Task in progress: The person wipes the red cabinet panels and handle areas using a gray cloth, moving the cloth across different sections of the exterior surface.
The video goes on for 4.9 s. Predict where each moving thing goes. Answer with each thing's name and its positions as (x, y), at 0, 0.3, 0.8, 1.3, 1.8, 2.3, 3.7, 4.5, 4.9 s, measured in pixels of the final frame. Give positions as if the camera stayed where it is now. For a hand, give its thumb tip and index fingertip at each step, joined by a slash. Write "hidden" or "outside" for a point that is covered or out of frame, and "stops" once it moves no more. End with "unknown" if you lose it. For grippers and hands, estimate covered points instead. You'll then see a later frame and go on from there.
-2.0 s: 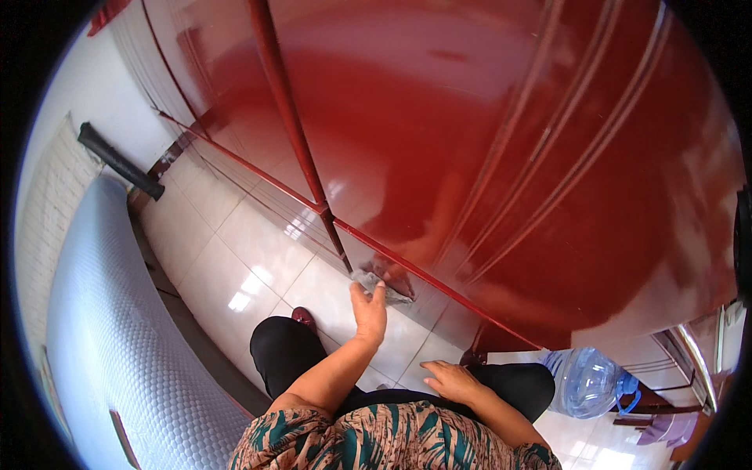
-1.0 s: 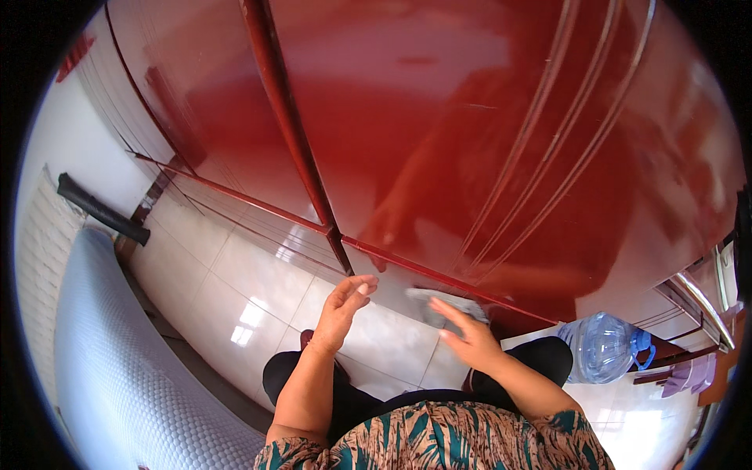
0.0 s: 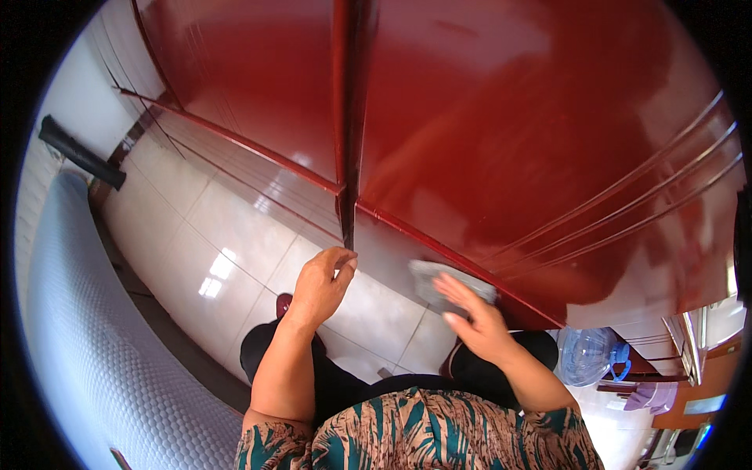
gray cloth: (449, 286) (521, 326) (424, 296) (472, 329) (390, 278) (408, 294) (435, 307) (455, 325) (496, 317)
left hand: (352, 263)/(350, 256) (369, 279)/(365, 264) (358, 265)/(352, 252) (370, 283)/(364, 266) (335, 266)/(331, 251) (347, 272)/(343, 261) (415, 298)/(421, 281) (423, 320)/(437, 293) (471, 345)/(488, 323)
right hand: (448, 318)/(446, 275) (518, 346)/(517, 322) (403, 314)/(399, 289) (459, 342)/(457, 327) (377, 296)/(371, 276) (402, 313)/(397, 292) (439, 350)/(437, 340) (473, 342)/(475, 324) (514, 338)/(519, 320)

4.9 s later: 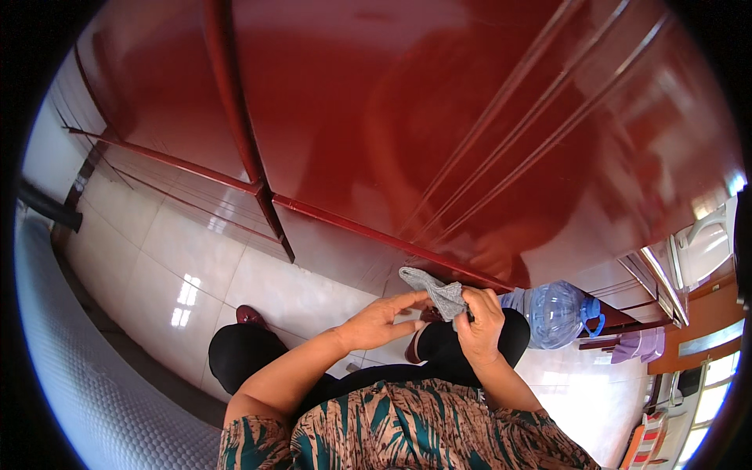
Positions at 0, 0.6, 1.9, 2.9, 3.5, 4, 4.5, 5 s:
gray cloth: (437, 291) (436, 279) (504, 299) (417, 309) (412, 303) (408, 298) (533, 278) (614, 194)
left hand: (417, 323)/(431, 299) (409, 300)/(419, 286) (283, 242)/(291, 232) (262, 232)/(270, 222) (278, 231)/(284, 220) (283, 231)/(287, 221) (288, 250)/(292, 246) (282, 251)/(286, 247)
right hand: (462, 309)/(462, 290) (452, 284)/(430, 295) (520, 302)/(494, 314) (409, 311)/(423, 318) (307, 265)/(306, 267) (405, 304)/(407, 310) (526, 289)/(531, 280) (557, 213)/(611, 160)

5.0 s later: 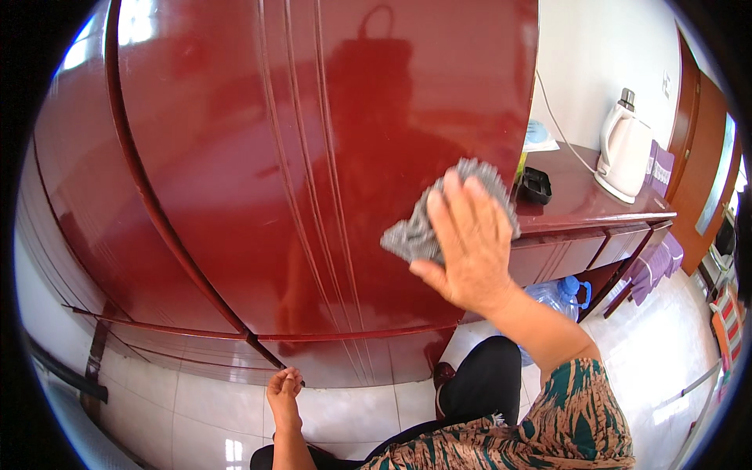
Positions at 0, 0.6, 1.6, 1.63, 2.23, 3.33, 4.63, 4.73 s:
gray cloth: (451, 217) (418, 63) outside outside (348, 315) (298, 313) (278, 282) (286, 225)
left hand: (289, 373)/(292, 370) (300, 372)/(303, 368) (306, 374)/(308, 368) (307, 373)/(309, 368) (317, 375)/(316, 369) (340, 383)/(338, 374) (341, 392)/(337, 382) (345, 394)/(341, 384)
right hand: (416, 262)/(431, 199) (381, 113)/(393, 8) (274, 42)/outside (272, 29)/outside (358, 331)/(318, 325) (310, 330)/(271, 321) (284, 316)/(245, 292) (287, 278)/(241, 234)

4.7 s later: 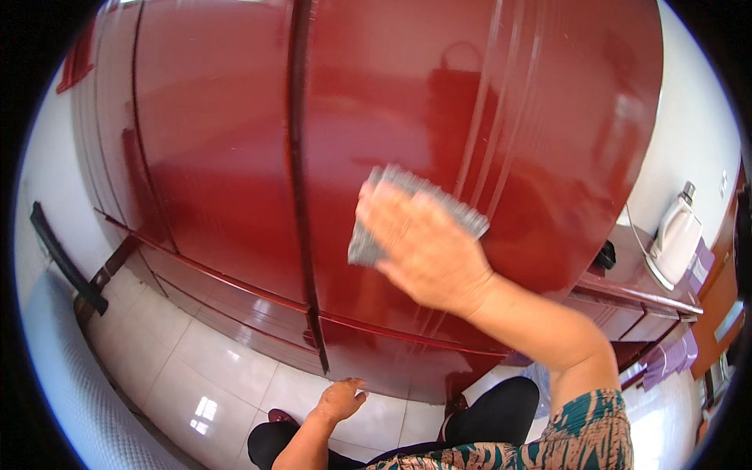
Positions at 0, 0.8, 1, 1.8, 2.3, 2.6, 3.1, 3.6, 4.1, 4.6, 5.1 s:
gray cloth: (411, 217) (443, 345) (523, 291) (501, 346) (604, 162) (561, 192) (471, 307) (497, 127) (394, 312) (442, 74) (340, 223)
right hand: (388, 266)/(369, 209) (438, 357)/(417, 336) (496, 316)/(500, 277) (482, 360)/(488, 335) (580, 180)/(616, 125) (527, 216)/(559, 156) (458, 332)/(438, 301) (462, 155)/(485, 77) (391, 332)/(361, 308) (412, 108)/(414, 30) (328, 267)/(301, 221)

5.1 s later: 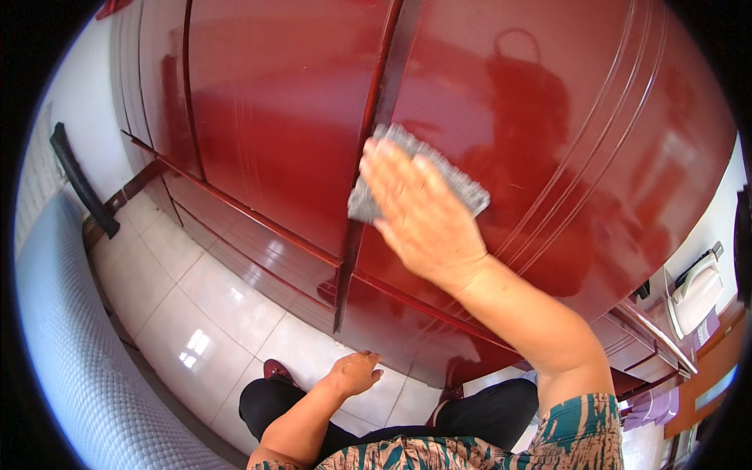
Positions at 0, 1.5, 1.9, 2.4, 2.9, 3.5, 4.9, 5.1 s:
gray cloth: (411, 179) (377, 292) (434, 343) (507, 369) (475, 346) (514, 365) (475, 350) (495, 361)
right hand: (384, 223)/(369, 166) (372, 318)/(354, 293) (429, 359)/(412, 341) (499, 376)/(482, 363) (468, 359)/(455, 344) (506, 371)/(501, 354) (482, 362)/(491, 338) (504, 370)/(510, 348)

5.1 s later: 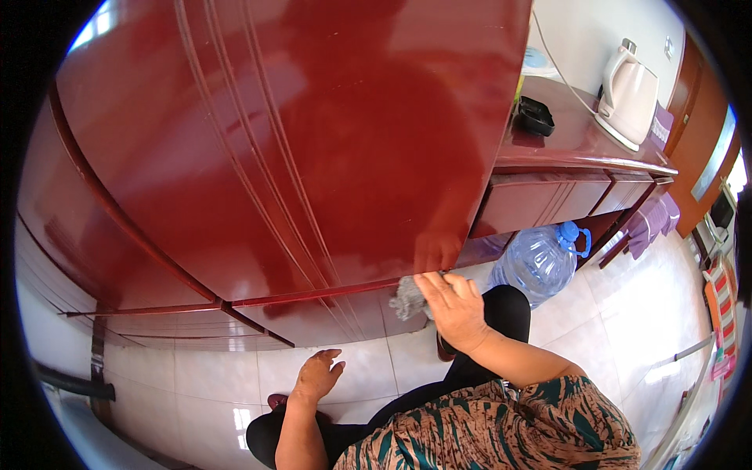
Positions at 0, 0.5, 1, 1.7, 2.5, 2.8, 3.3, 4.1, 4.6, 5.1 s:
gray cloth: (417, 297) (461, 287) (438, 312) (405, 308) (386, 302) (337, 307) (358, 319) (376, 330) (413, 325) (376, 323)
left hand: (343, 365)/(337, 353) (344, 363)/(338, 351) (389, 363)/(382, 340) (394, 329)/(398, 315) (370, 328)/(368, 320) (297, 341)/(293, 327) (255, 337)/(255, 325) (243, 336)/(244, 323) (252, 327)/(252, 314) (265, 323)/(266, 309)
right hand: (435, 299)/(422, 276) (480, 286)/(473, 267) (450, 318)/(449, 306) (434, 300)/(431, 310) (410, 313)/(376, 308) (360, 323)/(330, 318) (375, 333)/(349, 330) (396, 341)/(380, 337) (433, 330)/(418, 328) (396, 331)/(380, 328)

